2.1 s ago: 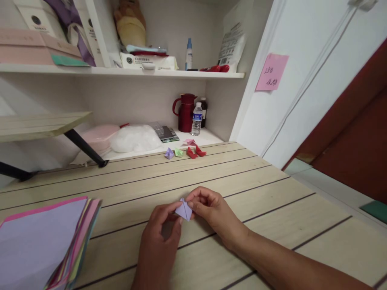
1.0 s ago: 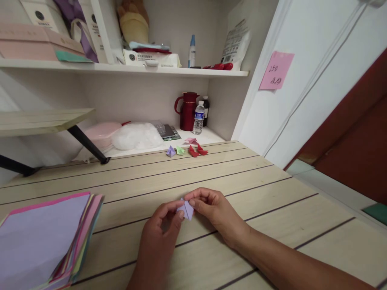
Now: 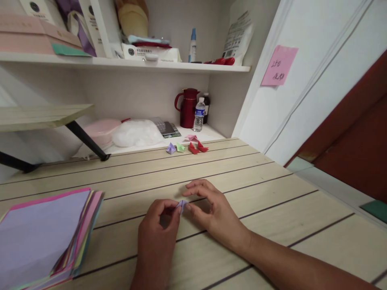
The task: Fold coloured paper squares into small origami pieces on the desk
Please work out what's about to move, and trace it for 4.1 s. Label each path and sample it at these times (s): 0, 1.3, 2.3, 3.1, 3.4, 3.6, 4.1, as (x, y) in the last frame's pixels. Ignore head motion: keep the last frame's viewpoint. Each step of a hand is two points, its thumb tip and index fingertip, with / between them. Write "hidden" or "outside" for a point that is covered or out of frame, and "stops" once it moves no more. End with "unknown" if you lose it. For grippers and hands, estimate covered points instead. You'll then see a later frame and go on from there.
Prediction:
small folded lavender paper: (182, 206) (184, 209) (184, 210) (181, 214) (182, 207) (181, 209) (186, 206)
left hand: (181, 207)/(178, 208) (182, 207)/(182, 208) (179, 211)/(183, 213) (171, 206)/(172, 206) (175, 204)/(172, 197) (180, 207)/(182, 205) (180, 212)/(184, 216)
right hand: (189, 205)/(183, 196) (189, 206)/(186, 210) (188, 210)/(188, 213) (188, 209)/(186, 215) (189, 202)/(188, 207) (189, 205)/(186, 209) (189, 208)/(183, 203)

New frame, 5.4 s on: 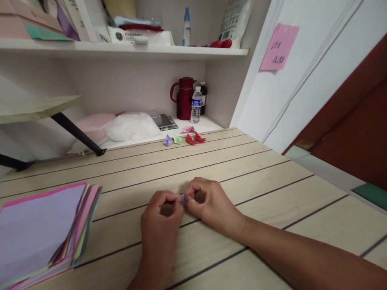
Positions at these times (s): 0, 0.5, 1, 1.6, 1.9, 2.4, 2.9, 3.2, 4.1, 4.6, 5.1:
small folded lavender paper: (183, 199) (180, 194) (188, 182) (187, 189) (182, 198) (165, 195) (176, 196) (178, 196) (181, 195) (174, 194) (186, 180)
left hand: (182, 198)/(180, 202) (177, 196)/(174, 183) (175, 192)/(169, 179) (184, 196)/(182, 187) (181, 202)/(180, 186) (168, 195)/(162, 189) (173, 193)/(169, 197) (175, 194)/(173, 197) (190, 203)/(182, 189) (173, 202)/(174, 187) (173, 197)/(174, 188)
right hand: (187, 199)/(191, 205) (190, 193)/(191, 198) (192, 177)/(194, 183) (190, 184)/(194, 189) (185, 193)/(191, 196) (177, 215)/(179, 191) (181, 201)/(183, 195) (181, 205)/(184, 197) (193, 193)/(192, 197) (182, 190)/(187, 198) (188, 185)/(188, 183)

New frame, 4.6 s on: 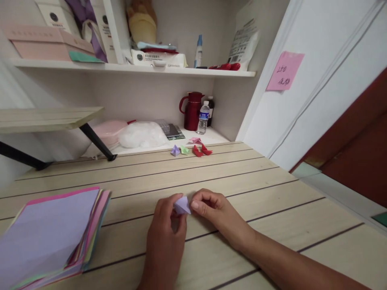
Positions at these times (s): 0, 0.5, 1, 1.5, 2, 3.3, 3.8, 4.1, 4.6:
small folded lavender paper: (183, 205) (195, 193) (190, 206) (185, 202) (188, 201) (192, 218) (190, 216) (191, 212) (192, 213)
left hand: (180, 213)/(183, 198) (181, 209)/(183, 200) (189, 213)/(188, 196) (187, 208)/(184, 198) (184, 207)/(180, 195) (184, 215)/(189, 217) (178, 212)/(180, 212) (185, 210)/(186, 206) (187, 213)/(190, 210)
right hand: (191, 203)/(195, 210) (197, 198)/(197, 196) (198, 210)/(194, 208) (192, 207)/(191, 192) (195, 201)/(194, 203) (193, 211)/(193, 216) (194, 208)/(197, 216) (195, 204)/(196, 212) (193, 207)/(196, 215)

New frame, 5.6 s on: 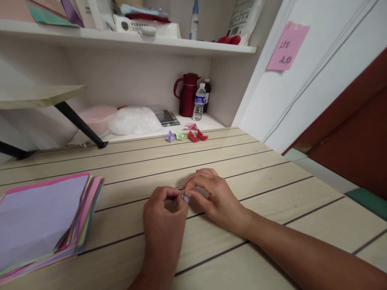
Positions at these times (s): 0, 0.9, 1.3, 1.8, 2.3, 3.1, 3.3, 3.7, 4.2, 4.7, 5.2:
small folded lavender paper: (186, 197) (183, 196) (184, 196) (179, 192) (182, 197) (180, 194) (180, 193) (184, 193) (183, 195) (184, 194) (180, 195)
left hand: (179, 196)/(181, 196) (178, 192)/(175, 192) (179, 193)/(178, 193) (175, 188)/(175, 188) (180, 190)/(178, 190) (177, 189)/(176, 185) (178, 188)/(176, 184) (184, 190)/(182, 180) (182, 190)/(183, 185) (173, 182)/(172, 176) (180, 186)/(179, 192)
right hand: (188, 190)/(189, 197) (188, 186)/(189, 193) (187, 187)/(189, 194) (186, 187)/(181, 186) (181, 192)/(184, 190) (185, 185)/(182, 192) (185, 187)/(179, 188) (185, 184)/(185, 187) (184, 188)/(185, 188) (183, 189)/(189, 190) (190, 176)/(189, 184)

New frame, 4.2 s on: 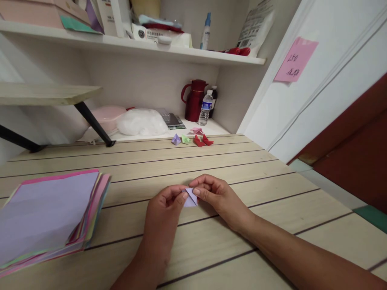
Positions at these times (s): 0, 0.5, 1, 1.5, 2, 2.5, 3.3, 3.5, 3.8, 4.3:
small folded lavender paper: (190, 197) (192, 196) (187, 197) (190, 207) (200, 240) (201, 247) (210, 246) (211, 247) (215, 248) (212, 254)
left hand: (189, 192)/(189, 188) (181, 184)/(179, 178) (188, 188)/(186, 194) (190, 194)/(189, 187) (175, 256)/(186, 230) (185, 252)/(194, 237) (174, 264)/(200, 241) (178, 267)/(202, 242) (180, 269)/(206, 242) (185, 261)/(206, 248)
right hand: (193, 191)/(192, 190) (192, 191)/(196, 193) (199, 179)/(197, 187) (192, 205)/(203, 212) (206, 237)/(209, 230) (215, 250)/(202, 245) (222, 243)/(210, 235) (224, 243)/(211, 234) (224, 243)/(211, 234) (223, 247)/(210, 245)

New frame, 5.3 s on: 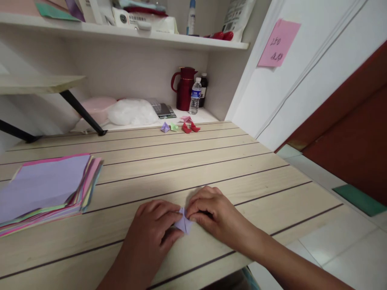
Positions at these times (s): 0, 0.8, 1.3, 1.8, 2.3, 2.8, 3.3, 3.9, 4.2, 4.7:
left hand: (179, 226)/(185, 220) (175, 215)/(179, 218) (177, 225)/(177, 230) (177, 219)/(176, 223) (175, 225)/(177, 228) (175, 221)/(177, 230) (177, 220)/(177, 225) (178, 229)/(179, 231) (173, 227)/(177, 235) (176, 222)/(179, 228)
right hand: (189, 216)/(187, 221) (189, 212)/(188, 216) (190, 216)/(191, 218) (190, 210)/(192, 216) (190, 220)/(191, 222) (188, 214)/(189, 218) (187, 213)/(187, 216) (191, 220)/(191, 225) (192, 224)/(189, 225) (190, 218)/(188, 220)

